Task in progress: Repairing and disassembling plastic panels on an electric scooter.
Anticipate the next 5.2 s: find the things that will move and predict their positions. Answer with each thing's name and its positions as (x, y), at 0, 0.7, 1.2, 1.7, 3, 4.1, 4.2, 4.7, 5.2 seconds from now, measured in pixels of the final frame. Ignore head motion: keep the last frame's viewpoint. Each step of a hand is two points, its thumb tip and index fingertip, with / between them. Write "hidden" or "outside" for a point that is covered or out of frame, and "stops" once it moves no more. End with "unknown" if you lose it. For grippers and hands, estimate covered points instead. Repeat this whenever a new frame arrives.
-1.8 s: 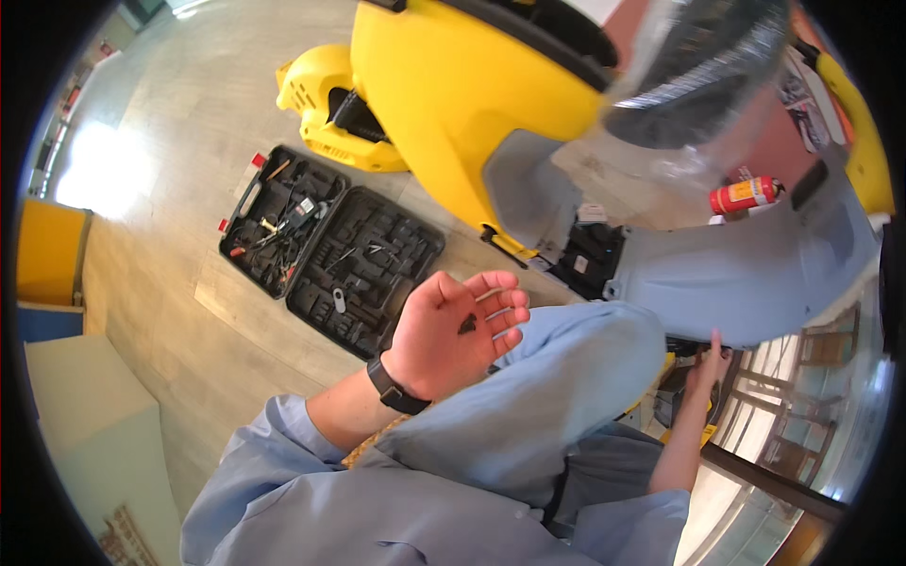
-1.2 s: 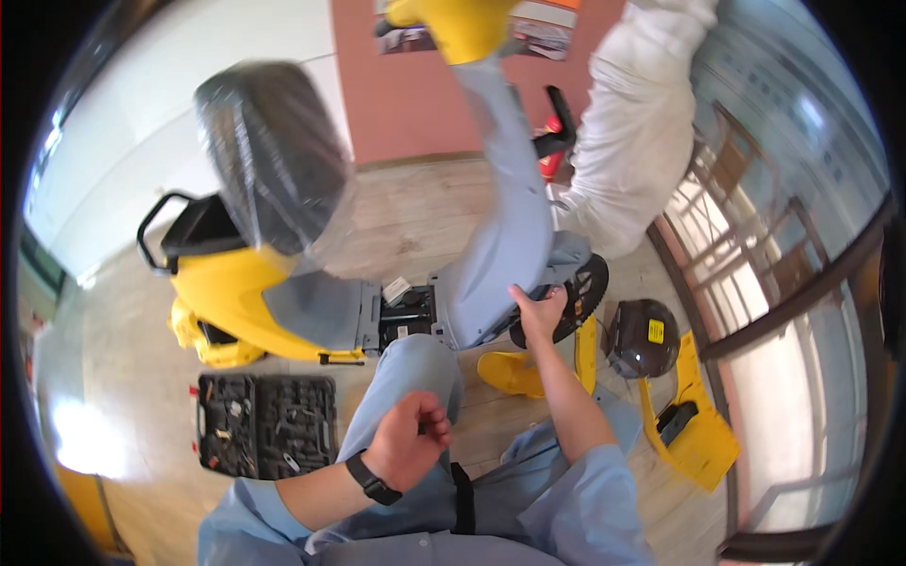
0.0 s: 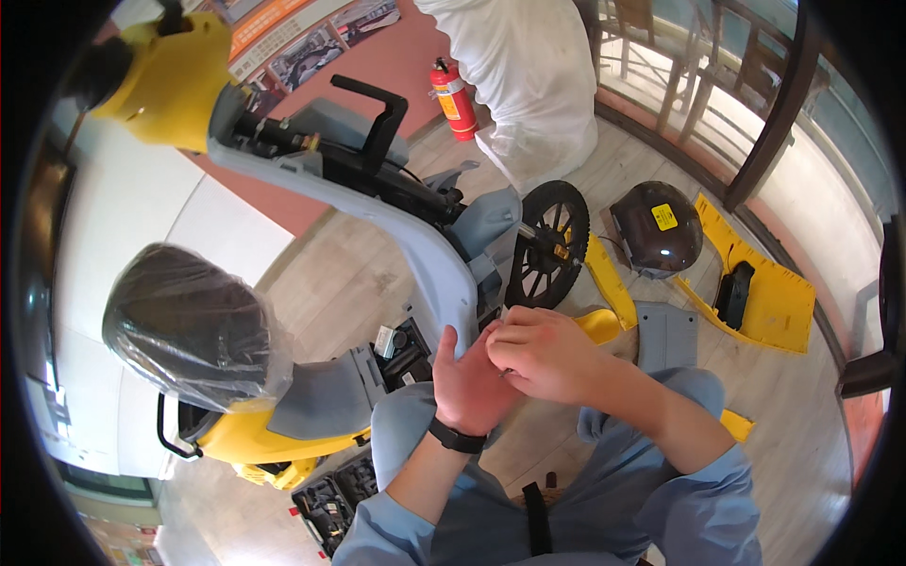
small metal screwdriver bit: hidden hidden hidden (523, 264) (518, 257) (503, 260) (501, 260) (501, 258) (494, 260)
left hand: (449, 325)/(504, 317) (449, 354)/(491, 348) (462, 333)/(487, 323) (450, 316)/(435, 278) (467, 274)/(451, 265) (475, 278)/(455, 262) stops
right hand: (505, 367)/(507, 360) (502, 390)/(504, 383) (493, 332)/(503, 326) (502, 263)/(519, 274) (489, 260)/(507, 266) (504, 267)/(499, 256) (503, 266)/(497, 256) (502, 265)/(500, 258) (500, 258)/(497, 254)

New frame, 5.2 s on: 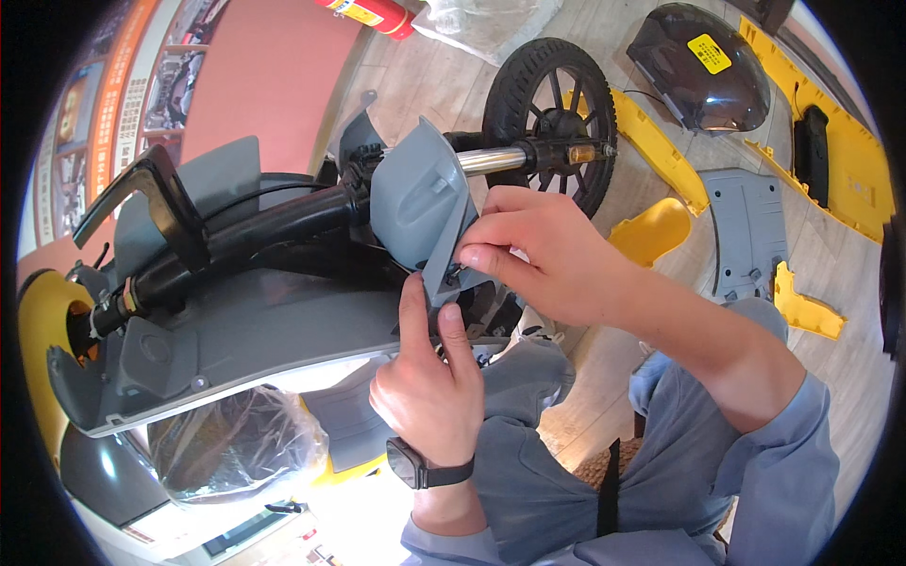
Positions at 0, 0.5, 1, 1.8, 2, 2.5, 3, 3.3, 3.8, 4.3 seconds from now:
right hand: (472, 260)/(466, 249) (482, 246)/(484, 241) (468, 254)/(477, 243) (467, 243)/(487, 249) (463, 244)/(495, 251) (480, 253)/(475, 244) (474, 254)/(474, 246) (467, 259)/(489, 257) (482, 256)/(473, 246) (460, 245)/(489, 243)

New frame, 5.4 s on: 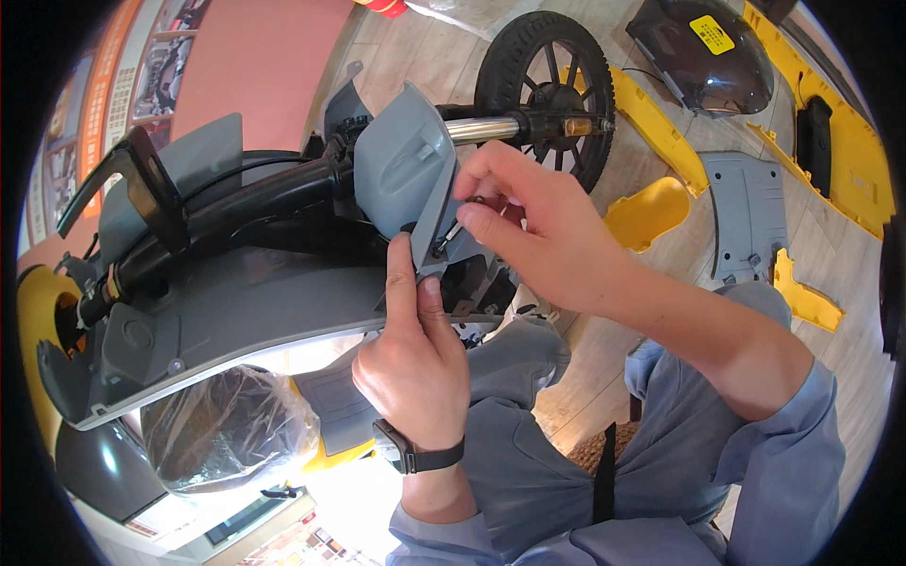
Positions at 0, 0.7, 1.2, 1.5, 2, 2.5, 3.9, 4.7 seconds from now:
small metal screwdriver bit: (454, 231) (449, 235) (459, 222) (464, 215) (451, 239) (450, 233) (450, 235) hidden
left hand: (425, 282)/(397, 237) (426, 285)/(395, 240) (425, 283)/(397, 238) (421, 287)/(392, 244) (417, 295)/(388, 281) stops
right hand: (469, 218)/(467, 215) (458, 219)/(463, 209) (451, 228)/(478, 220) (477, 228)/(474, 211) (460, 237)/(449, 230) (459, 235)/(458, 228) (471, 222)/(457, 213) (450, 235)/(475, 229)

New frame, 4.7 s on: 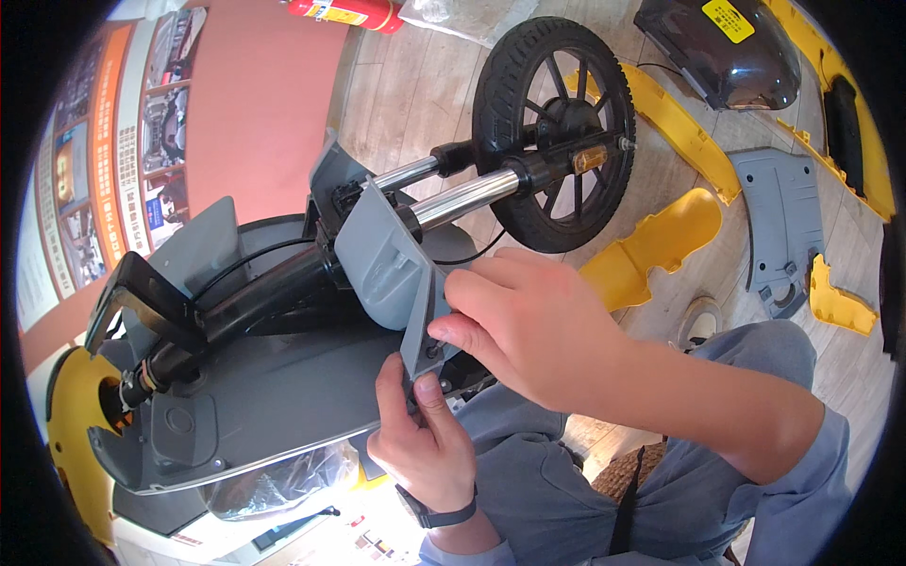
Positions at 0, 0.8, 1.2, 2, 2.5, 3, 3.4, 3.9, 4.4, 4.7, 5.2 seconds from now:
small metal screwdriver bit: hidden (439, 343) (438, 339) (445, 336) (448, 336) (450, 336) (445, 339) (439, 344) (446, 333) (467, 330) (497, 325)
right hand: (445, 327)/(471, 314) (480, 328)/(451, 324) (466, 336)/(460, 323) (462, 345)/(457, 326) (445, 339)/(468, 325) (472, 332)/(467, 329) (450, 339)/(460, 325) (446, 340)/(461, 325) (464, 321)/(466, 321) (461, 365)/(471, 336) (452, 347)/(447, 331)

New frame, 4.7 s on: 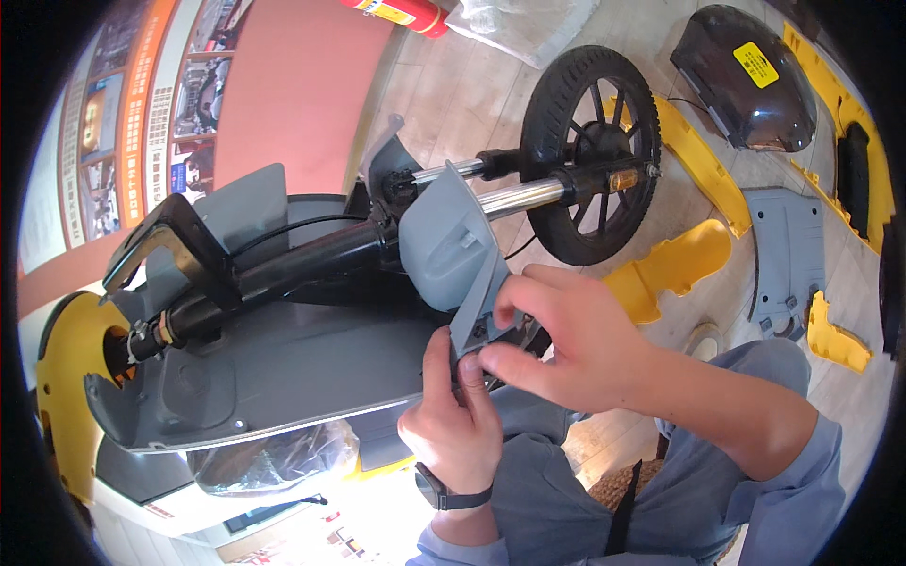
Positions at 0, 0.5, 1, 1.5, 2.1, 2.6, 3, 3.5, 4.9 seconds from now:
small metal screwdriver bit: (510, 315) (535, 315) (562, 332) (553, 333) (552, 324) (549, 328) (551, 335) (551, 306) (527, 317)
right hand: (499, 349)/(510, 323) (491, 332)/(486, 317) (535, 336)/(540, 330) (531, 330)/(535, 323) (534, 331)/(533, 323) (528, 333)/(532, 324) (528, 333)/(536, 325) (544, 319)/(554, 303) (538, 314)/(546, 303)

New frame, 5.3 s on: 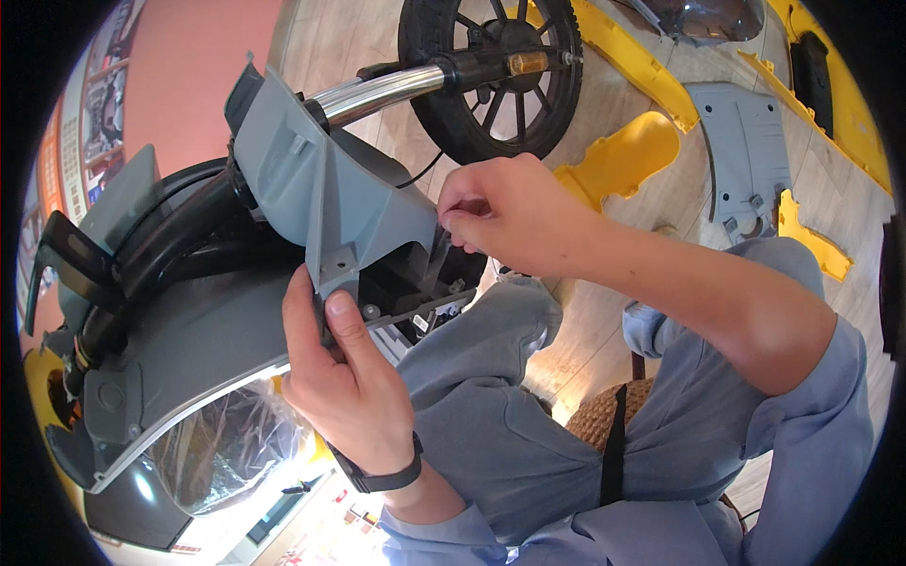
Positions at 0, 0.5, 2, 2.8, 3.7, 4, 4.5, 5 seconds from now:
right hand: (447, 221)/(452, 219) (428, 236)/(454, 226) (441, 251)/(449, 238) (447, 241)/(445, 231) (454, 227)/(449, 222) (452, 228)/(448, 220) (435, 240)/(458, 229) (442, 238)/(449, 233)

